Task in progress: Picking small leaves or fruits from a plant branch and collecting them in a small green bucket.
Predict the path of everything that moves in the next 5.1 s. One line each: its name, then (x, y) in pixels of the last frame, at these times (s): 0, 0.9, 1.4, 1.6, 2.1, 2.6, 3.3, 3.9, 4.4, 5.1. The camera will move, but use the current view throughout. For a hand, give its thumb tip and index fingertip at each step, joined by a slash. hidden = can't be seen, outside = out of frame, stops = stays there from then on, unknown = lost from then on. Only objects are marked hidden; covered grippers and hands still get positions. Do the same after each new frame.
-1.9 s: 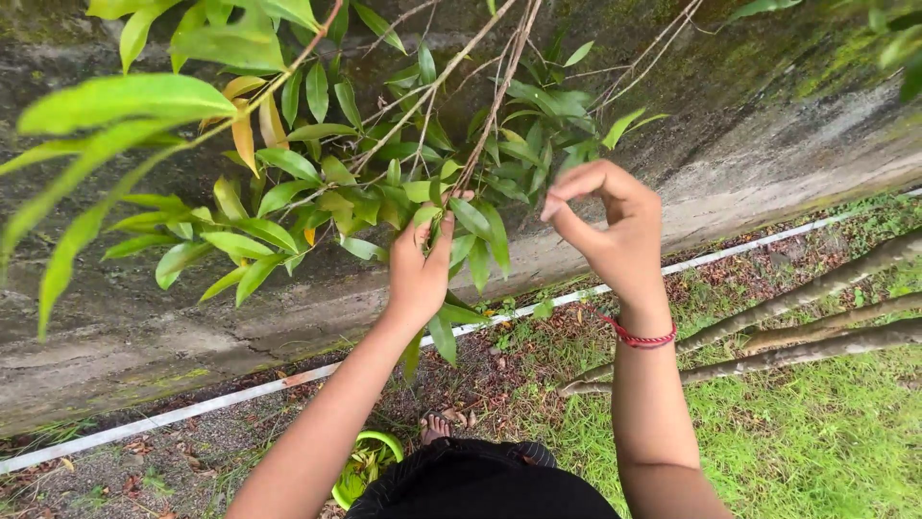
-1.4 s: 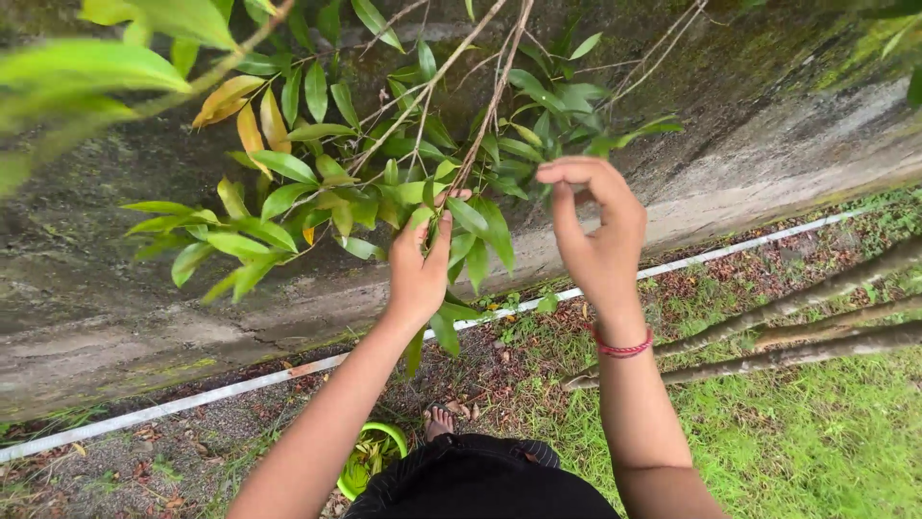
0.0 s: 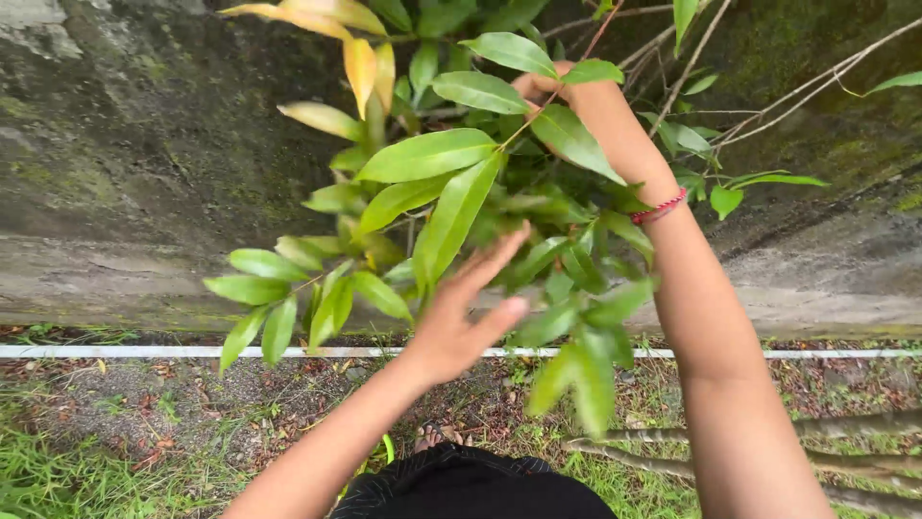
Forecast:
leafy tree branch: (483, 216) (523, 287) (503, 286) (507, 290) (523, 302) (509, 289) (486, 275) (487, 269) (496, 268) (494, 269)
left hand: (527, 303)/(524, 229) (492, 240)/(505, 231) (485, 241)/(506, 235) (484, 243)/(504, 232) (509, 230)/(523, 230) (494, 228)/(506, 241) (472, 217)/(480, 235) (475, 223)/(478, 241) (480, 218)/(480, 230) (482, 220)/(483, 237)
right hand: (533, 111)/(523, 122) (549, 197)/(534, 186) (521, 272)/(529, 204) (527, 270)/(552, 207) (568, 273)/(565, 266) (510, 340)/(532, 308) (507, 300)/(514, 293) (485, 284)/(484, 271) (520, 258)/(532, 270) (500, 281)/(492, 269)

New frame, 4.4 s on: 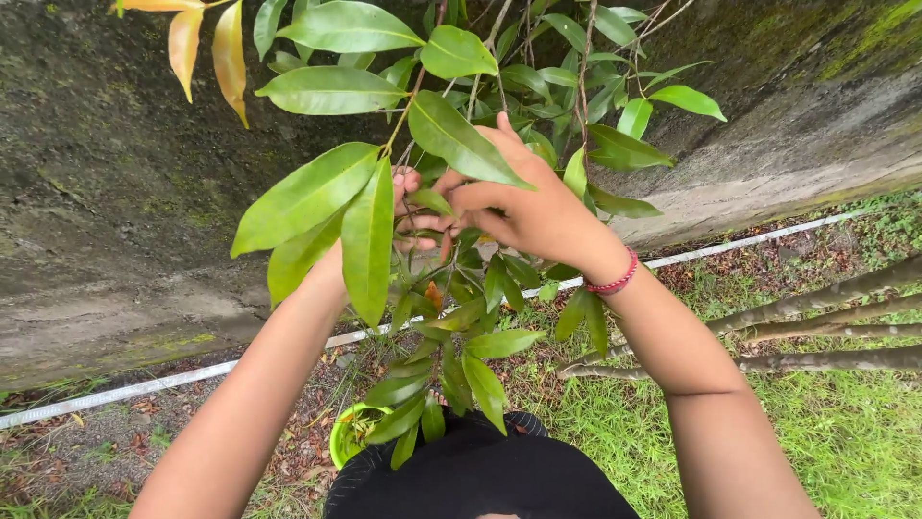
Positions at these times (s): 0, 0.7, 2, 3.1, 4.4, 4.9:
leafy tree branch: (436, 228) (435, 229) (420, 222) (407, 206) (413, 214) (418, 241)
narrow yellow leaf: hidden hidden hidden (445, 207) (527, 233) hidden
left hand: (410, 178)/(413, 191) (412, 180)/(418, 199) (398, 185)/(414, 203) (377, 164)/(393, 180) (387, 180)/(403, 196) (401, 203)/(416, 214)
right hand: (456, 212)/(471, 222) (441, 240)/(429, 230) (476, 218)/(486, 221) (455, 200)/(469, 200) (515, 261)/(526, 264) (485, 264)/(460, 278)

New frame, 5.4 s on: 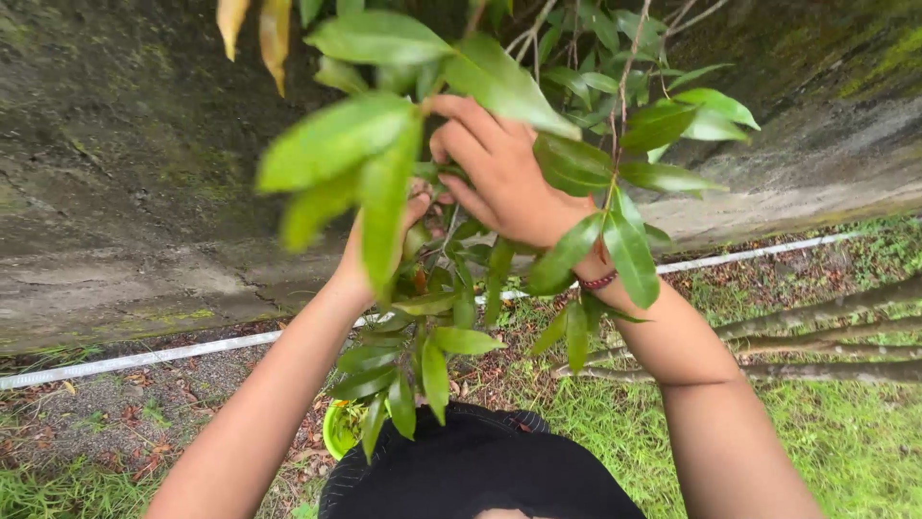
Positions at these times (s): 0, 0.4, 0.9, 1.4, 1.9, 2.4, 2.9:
leafy tree branch: (439, 223) (439, 212) (478, 210) (472, 185) (462, 171) (457, 172) (467, 176)
small orange leaf: (429, 259) (429, 259) (429, 259) (429, 259) (429, 259) (431, 224) (323, 245)
left hand: (427, 197)/(431, 192) (417, 183)/(440, 180) (454, 190)/(469, 179) (388, 190)/(382, 173) (404, 231)/(424, 203) (415, 248)/(415, 204) (344, 243)/(341, 216)
right hand: (452, 177)/(450, 160) (472, 189)/(465, 170) (514, 205)/(520, 182) (504, 191)/(511, 167) (484, 174)/(474, 133) (483, 183)/(473, 107) (489, 181)/(485, 115)

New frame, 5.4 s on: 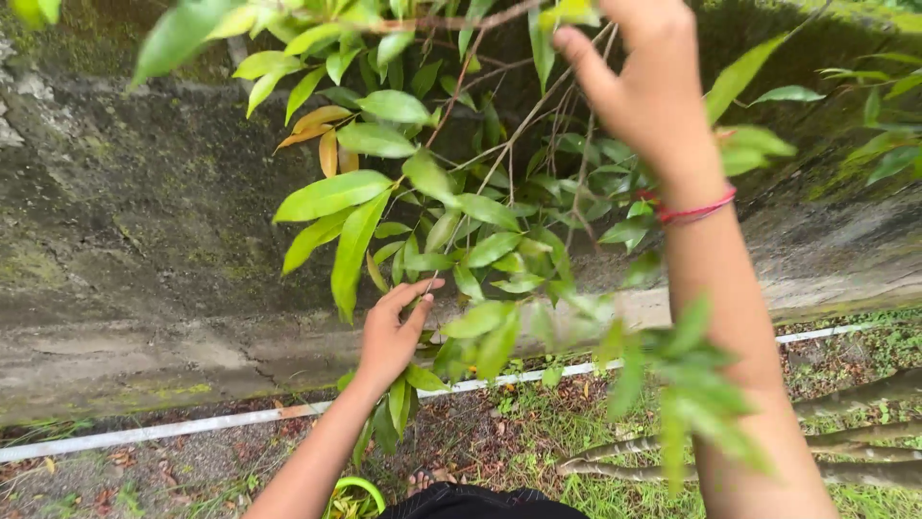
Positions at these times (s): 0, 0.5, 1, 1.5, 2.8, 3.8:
leafy tree branch: (468, 245) (502, 220) (545, 207) (562, 160) (508, 245) (508, 245)
left hand: (430, 298)/(440, 279) (397, 307)/(399, 276) (548, 287)/(558, 266) (536, 263)/(558, 241) (512, 257)/(531, 242) (490, 240)/(493, 207)
right hand: (555, 29)/(584, 19) (658, 128)/(617, 147) (634, 170)/(632, 180) (637, 128)/(613, 135) outside outside

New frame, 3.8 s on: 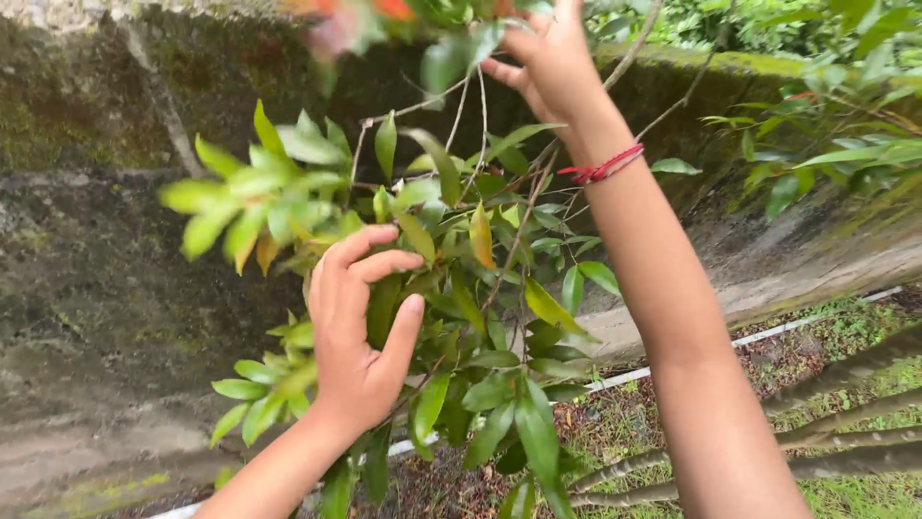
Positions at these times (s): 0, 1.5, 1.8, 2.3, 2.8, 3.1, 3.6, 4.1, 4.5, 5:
forked twig with green and reddish leaves: (458, 180) (461, 206) (455, 199) (447, 217) (209, 217) (174, 394) outside outside outside outside
thin sprig with green leaves: (360, 137) (397, 167) (384, 166) (383, 181) (62, 260) (44, 422) outside (147, 505) outside outside
left hand: (414, 295)/(415, 265) (424, 348)/(443, 316) (462, 352)/(466, 329) (442, 337)/(459, 325) (328, 468)/(308, 411) outside outside outside outside outside
right hand: (500, 34)/outside (486, 54)/(478, 45) (480, 56)/(473, 18) (470, 64)/(481, 27) (136, 316)/(70, 377) (97, 469)/outside outside outside/(41, 518) outside outside

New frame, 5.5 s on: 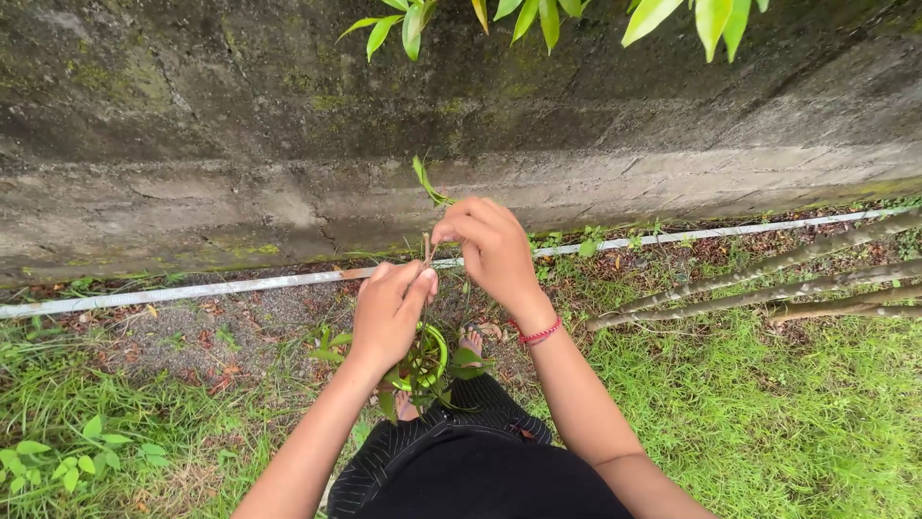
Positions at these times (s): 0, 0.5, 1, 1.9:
forked twig with green and reddish leaves: (411, 346) (400, 346) (385, 365) (403, 423)
thin sprig with green leaves: (444, 206) (451, 218) (407, 265) (465, 324)
left hand: (425, 270)/(433, 299) (395, 269)/(411, 284) (391, 280)/(403, 279) (371, 341)/(377, 340)
right hand: (464, 226)/(434, 238) (509, 188)/(501, 185) (419, 270)/(408, 250) (451, 297)/(433, 294)

